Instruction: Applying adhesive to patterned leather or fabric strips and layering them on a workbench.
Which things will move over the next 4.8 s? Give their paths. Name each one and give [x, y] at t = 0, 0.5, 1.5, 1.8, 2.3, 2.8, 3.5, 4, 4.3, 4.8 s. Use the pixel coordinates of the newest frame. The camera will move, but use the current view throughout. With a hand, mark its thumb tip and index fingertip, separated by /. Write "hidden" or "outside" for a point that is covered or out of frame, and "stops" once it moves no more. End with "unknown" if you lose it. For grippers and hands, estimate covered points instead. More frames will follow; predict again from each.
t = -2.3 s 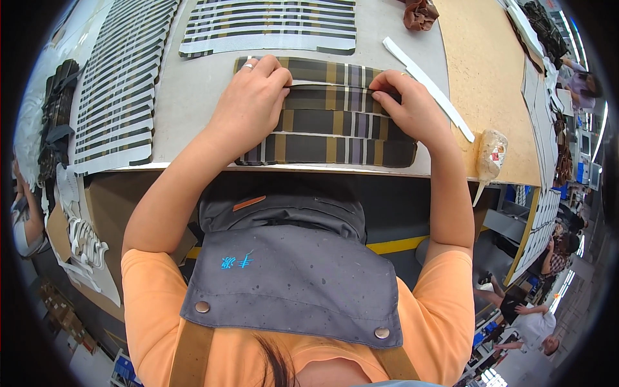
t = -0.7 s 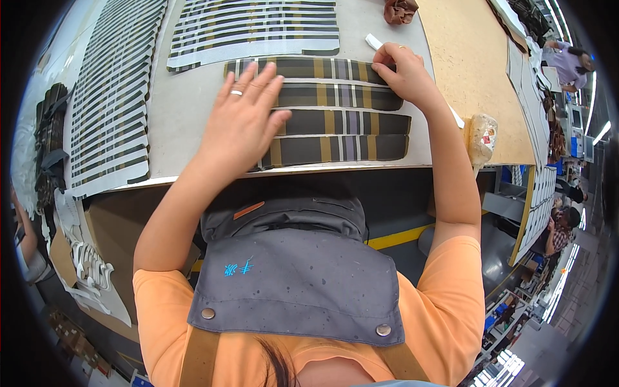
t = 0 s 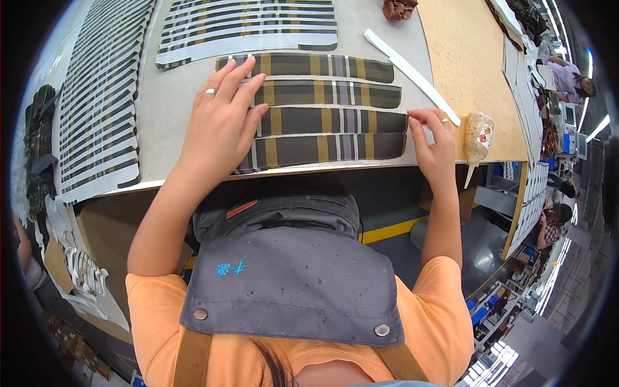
translucent glue squeeze bottle: [478, 137] [478, 137] [484, 137] [499, 75] [320, 2] [297, 15] [298, 20] [362, 34] [398, 47] [407, 33]
left hand: [260, 109]/[261, 77] [298, 189]/[317, 158] [219, 100]/[230, 80] [225, 95]/[231, 80] [230, 99]/[232, 83] [229, 99]/[231, 84] stops
right hand: [411, 124]/[411, 113] [399, 148]/[405, 141] [484, 124]/[481, 133] [524, 84]/[501, 56] [344, 19]/outside [319, 26]/outside [318, 42]/outside [366, 51]/[400, 10] [389, 62]/[427, 22] [398, 42]/[435, 14]

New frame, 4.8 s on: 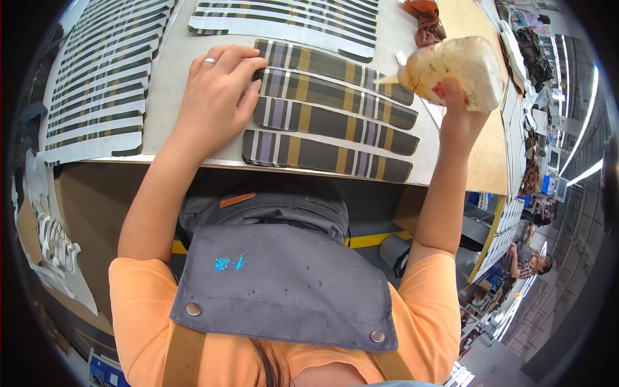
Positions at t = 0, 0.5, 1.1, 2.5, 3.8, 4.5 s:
translucent glue squeeze bottle: [452, 74] [340, 7] [386, 30] [470, 77] [424, 74] [476, 121]
left hand: [251, 82]/[260, 65] [256, 84]/[268, 64] [255, 84]/[267, 65] [238, 94]/[257, 80] [238, 103]/[256, 90] [233, 101]/[250, 90]
right hand: [434, 75]/[468, 58] [326, 14]/outside [370, 43]/[413, 10] [490, 86]/[478, 61] [412, 86]/[445, 59] [466, 121]/[494, 113]

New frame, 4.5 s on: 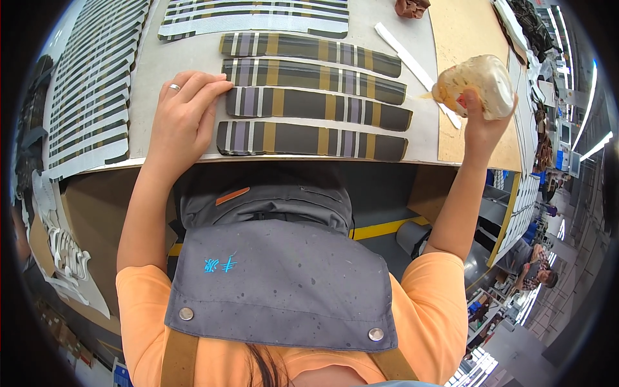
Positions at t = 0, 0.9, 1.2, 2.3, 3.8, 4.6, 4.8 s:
translucent glue squeeze bottle: [474, 87] [355, 33] [392, 48] [445, 34] [430, 87] [484, 94] [416, 65]
right hand: [461, 87]/[492, 76] [336, 63]/[376, 1] [377, 69]/[412, 25] [487, 57]/[453, 19] [408, 105]/[452, 66] [505, 104]/[500, 76] [434, 84]/[433, 54]

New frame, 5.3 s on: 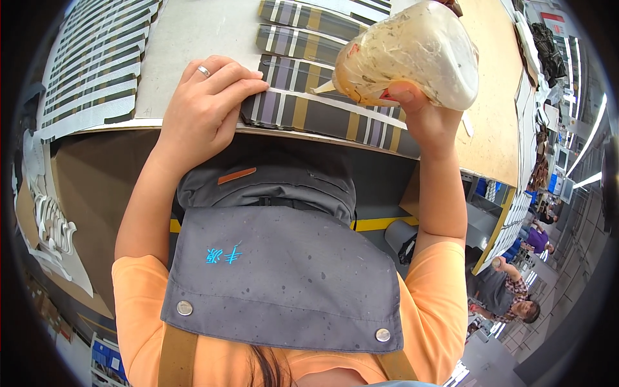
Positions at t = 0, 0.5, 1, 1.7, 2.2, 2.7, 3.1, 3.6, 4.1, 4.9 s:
translucent glue squeeze bottle: [408, 58] [447, 92] [470, 117] [464, 60] [352, 38] [411, 78] [446, 109] [474, 140] [512, 134] [403, 90]
left hand: [233, 95]/[258, 85] [231, 90]/[253, 83] [227, 89]/[251, 81] [232, 135]/[258, 123] [240, 138]/[267, 125] [236, 136]/[265, 123] [236, 126]/[255, 124] [227, 121]/[248, 122] [230, 121]/[249, 124] [236, 122]/[254, 125]
right hand: [394, 95]/[417, 46] [423, 116]/[471, 72] [455, 128]/[491, 104] [498, 81]/[479, 38] [322, 83]/[352, 15] [378, 112]/[431, 47] [415, 136]/[470, 89] [464, 154]/[497, 129] [537, 162]/[527, 113] [386, 146]/[447, 54]

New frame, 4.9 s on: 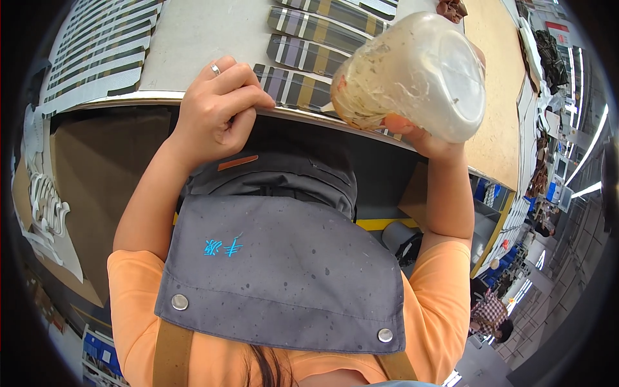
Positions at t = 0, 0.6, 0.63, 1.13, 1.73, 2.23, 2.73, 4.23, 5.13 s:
translucent glue squeeze bottle: [410, 77] [461, 125] [462, 126] [551, 162] [513, 157] [489, 155] stops
bunch of white strips: hidden hidden hidden [451, 75] [451, 75] [443, 56] [507, 115] [417, 132] [523, 223]
notched white backing strip: hidden hidden hidden hidden hidden hidden hidden [388, 139] [362, 146]
left hand: [242, 102]/[260, 105] [232, 100]/[254, 102] [231, 101]/[253, 102] [229, 85]/[250, 87] [276, 14]/[304, 14] [417, 61]/[426, 62] [423, 61]/[421, 58] [395, 152]/[372, 135] [329, 130]/[330, 122]
right hand: [394, 127]/[455, 42] [418, 150]/[482, 94] [420, 150]/[483, 96] [560, 178]/[549, 141] [474, 105]/[486, 100] [435, 61]/[434, 64] [501, 125]/[499, 120] [392, 127]/[389, 124] [544, 216]/[546, 215]

